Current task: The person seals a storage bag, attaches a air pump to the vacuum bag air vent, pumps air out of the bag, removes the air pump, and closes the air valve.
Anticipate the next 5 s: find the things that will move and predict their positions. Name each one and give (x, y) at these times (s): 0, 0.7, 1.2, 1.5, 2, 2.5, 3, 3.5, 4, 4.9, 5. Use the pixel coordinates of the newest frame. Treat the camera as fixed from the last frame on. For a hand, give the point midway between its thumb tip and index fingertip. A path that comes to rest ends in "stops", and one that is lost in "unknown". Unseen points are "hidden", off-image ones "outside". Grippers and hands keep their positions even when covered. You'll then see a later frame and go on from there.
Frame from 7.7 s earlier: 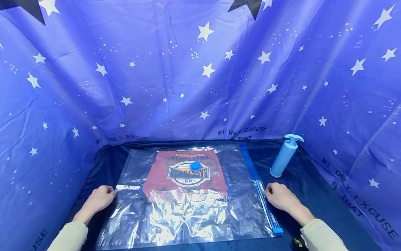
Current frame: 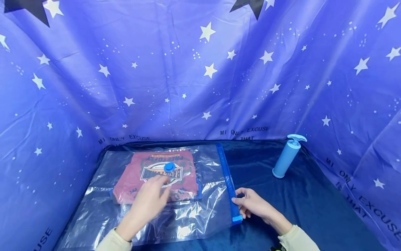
small blue zipper slider clip: (237, 218) (224, 207) (215, 197) (211, 190) (208, 186) (208, 186) (207, 186) (206, 184) stops
left hand: (176, 185) (224, 213) (219, 204) (214, 198) (210, 194) (210, 194) (208, 191) (206, 188) stops
right hand: (237, 199) (230, 180) (223, 175) (219, 176) (214, 181) (210, 191) (209, 190) (210, 187) stops

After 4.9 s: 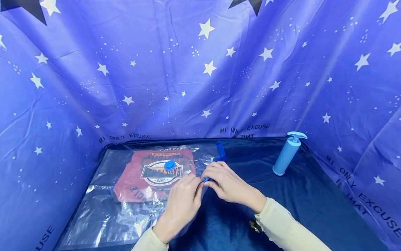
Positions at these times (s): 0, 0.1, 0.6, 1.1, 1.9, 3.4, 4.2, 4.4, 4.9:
small blue zipper slider clip: (206, 180) (206, 179) (210, 175) (210, 175) (210, 175) (216, 168) (218, 162) stops
right hand: (207, 184) (208, 183) (213, 178) (213, 178) (213, 177) (218, 170) (220, 165) stops

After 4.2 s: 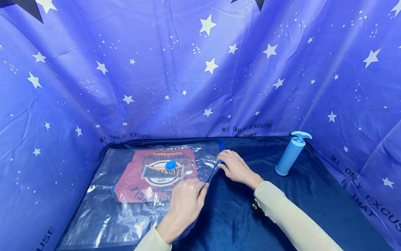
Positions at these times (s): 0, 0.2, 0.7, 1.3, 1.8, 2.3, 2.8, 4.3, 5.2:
small blue zipper slider clip: (220, 162) (219, 162) (220, 162) (220, 158) (222, 155) (222, 154) (222, 150) (220, 141) (225, 143)
right hand: (222, 165) (222, 164) (222, 164) (222, 160) (225, 157) (225, 155) (224, 152) (224, 144) (230, 143)

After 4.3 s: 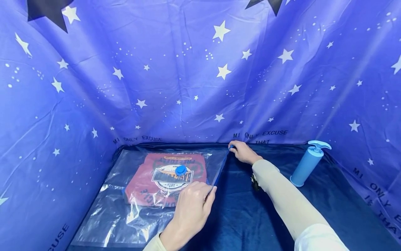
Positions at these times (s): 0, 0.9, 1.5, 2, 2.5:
left hand: (219, 195) (229, 193) (247, 208) (253, 222) (256, 234)
right hand: (235, 149) (241, 149) (243, 169) (247, 177) (249, 179)

